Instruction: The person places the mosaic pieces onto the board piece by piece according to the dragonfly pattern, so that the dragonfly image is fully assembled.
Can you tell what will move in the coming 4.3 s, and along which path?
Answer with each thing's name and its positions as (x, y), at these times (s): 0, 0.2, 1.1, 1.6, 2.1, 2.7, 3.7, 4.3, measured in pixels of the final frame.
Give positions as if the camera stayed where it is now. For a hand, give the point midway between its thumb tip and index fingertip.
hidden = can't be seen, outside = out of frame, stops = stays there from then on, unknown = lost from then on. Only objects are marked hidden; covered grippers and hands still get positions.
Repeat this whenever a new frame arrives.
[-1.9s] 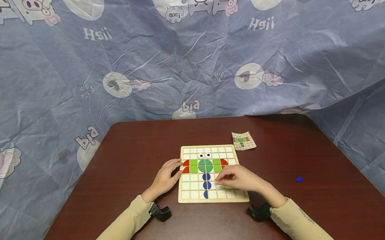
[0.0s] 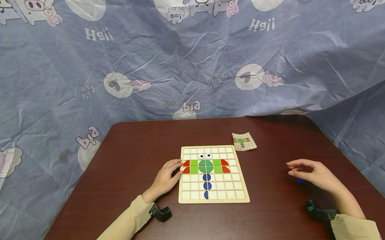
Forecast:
blue semicircle mosaic piece: (300, 181) (300, 181) (299, 179) (298, 177) (297, 177) (294, 176) (263, 168) (246, 171)
right hand: (294, 168) (298, 170) (304, 176) (301, 176) (300, 176) (296, 175) (266, 168) (250, 171)

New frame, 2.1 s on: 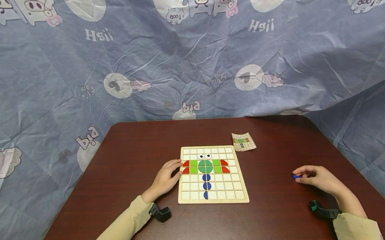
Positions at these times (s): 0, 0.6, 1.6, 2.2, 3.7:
blue semicircle mosaic piece: (297, 177) (293, 176) (263, 168) (245, 171) (212, 191)
right hand: (300, 177) (295, 175) (265, 168) (249, 172) (217, 189)

